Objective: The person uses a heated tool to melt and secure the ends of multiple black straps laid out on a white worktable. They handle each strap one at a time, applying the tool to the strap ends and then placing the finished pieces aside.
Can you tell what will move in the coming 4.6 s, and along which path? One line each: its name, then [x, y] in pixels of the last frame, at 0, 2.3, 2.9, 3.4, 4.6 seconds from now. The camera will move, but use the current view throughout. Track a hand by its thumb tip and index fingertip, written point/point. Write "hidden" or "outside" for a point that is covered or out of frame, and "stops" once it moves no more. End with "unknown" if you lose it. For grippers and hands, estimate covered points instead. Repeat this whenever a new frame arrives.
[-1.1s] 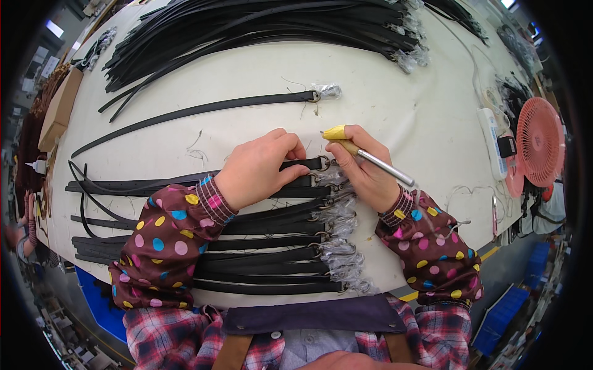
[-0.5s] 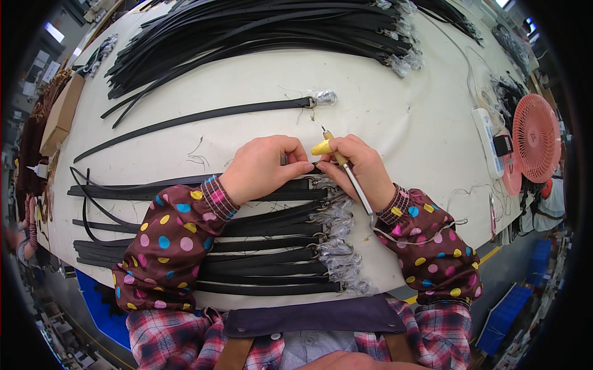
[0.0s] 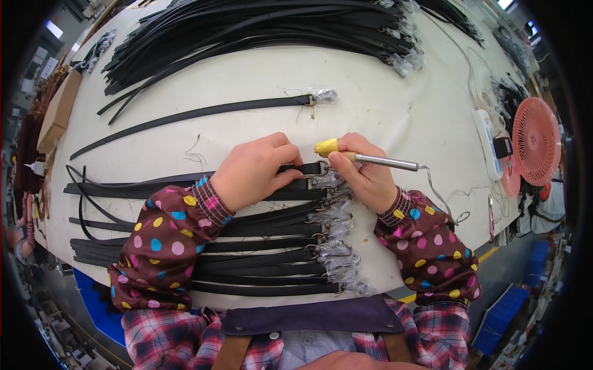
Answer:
corded heated tool with wooden grip and metal barrel: [367, 159] [354, 171] [355, 166] [357, 160] hidden
black strap with metal clasp: [199, 176] [195, 177] [187, 179] [201, 167] hidden
right hand: [328, 155]/[331, 149] [330, 162]/[331, 151] [323, 163]/[322, 149] [335, 146]/[333, 130] unknown

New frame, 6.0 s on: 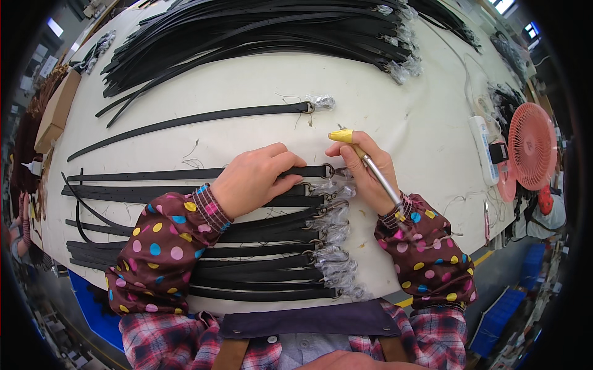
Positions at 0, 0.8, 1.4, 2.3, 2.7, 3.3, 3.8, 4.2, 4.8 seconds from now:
corded heated tool with wooden grip and metal barrel: [371, 166] [358, 166] [351, 169] [345, 170] [346, 192] [340, 140] [351, 169] [356, 173] [374, 163]
black strap with metal clasp: [200, 174] [198, 173] [189, 188] [302, 161] [287, 206] [257, 206] stops
black strap with metal clasp: [191, 118] [191, 118] [191, 118] [191, 118] [191, 118] [182, 147] [295, 173] [302, 175] [304, 177]
left hand: [296, 181]/[301, 165] [287, 171]/[316, 157] [303, 173]/[303, 167] [292, 169]/[306, 157] [268, 201]/[277, 189] [253, 141]/[254, 135] [282, 180]/[286, 164] [304, 186]/[301, 166] [301, 173]/[291, 169]
right hand: [334, 152]/[337, 144] [333, 153]/[332, 141] [327, 150]/[328, 142] [323, 158]/[326, 145] [320, 178]/[316, 175] [320, 139]/[318, 121] [326, 165]/[329, 153] [332, 167]/[332, 148] [334, 164]/[330, 152]

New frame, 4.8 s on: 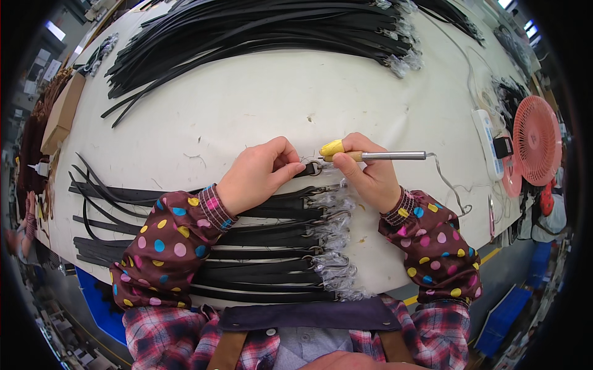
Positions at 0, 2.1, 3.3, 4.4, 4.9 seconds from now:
corded heated tool with wooden grip and metal barrel: [372, 156] [356, 160] [355, 156] [354, 167] [355, 168]
black strap with metal clasp: [302, 171] [297, 173] [294, 173] [276, 174] [295, 177]
left hand: [301, 168]/[292, 164] [298, 165]/[289, 162] [298, 156]/[286, 159] [285, 152]/[280, 144] [292, 186]/[288, 171]
right hand: [333, 158]/[329, 147] [315, 170]/[329, 163] [314, 165]/[327, 158] [327, 159]/[328, 151] [332, 162]/[331, 147]

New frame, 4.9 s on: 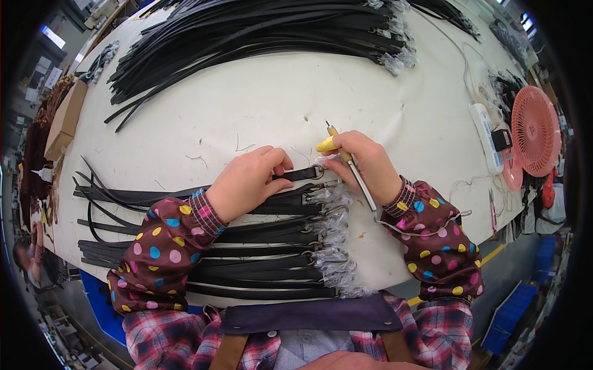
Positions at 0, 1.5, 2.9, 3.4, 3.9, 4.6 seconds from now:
black strap with metal clasp: [293, 175] [301, 177] [301, 177] [300, 177] [300, 176] [306, 176]
left hand: [291, 185]/[286, 170] [301, 171]/[292, 169] [297, 155]/[294, 157] [298, 155]/[293, 157] [298, 154]/[293, 156] [298, 178]/[290, 170]
right hand: [329, 160]/[327, 146] [318, 175]/[331, 167] [318, 166]/[329, 160] [317, 166]/[329, 160] [317, 166]/[329, 160] [327, 173]/[325, 162]

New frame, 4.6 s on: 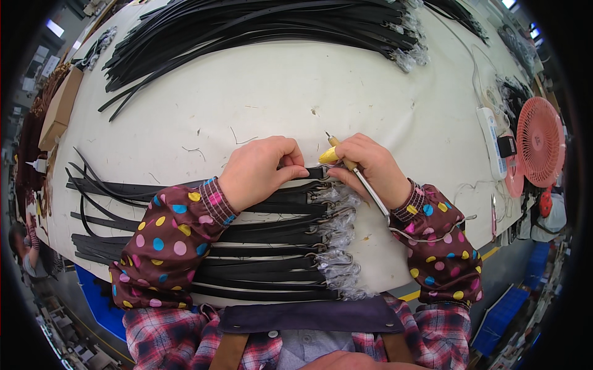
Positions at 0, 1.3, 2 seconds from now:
corded heated tool with wooden grip and metal barrel: [359, 175] [376, 159] [407, 132]
black strap with metal clasp: [311, 173] [190, 175] [180, 176]
left hand: [302, 174]/[294, 165] [314, 158]/[312, 154] [387, 127]/[388, 135]
right hand: [333, 170]/[332, 159] [338, 145]/[344, 137] [422, 113]/[382, 72]

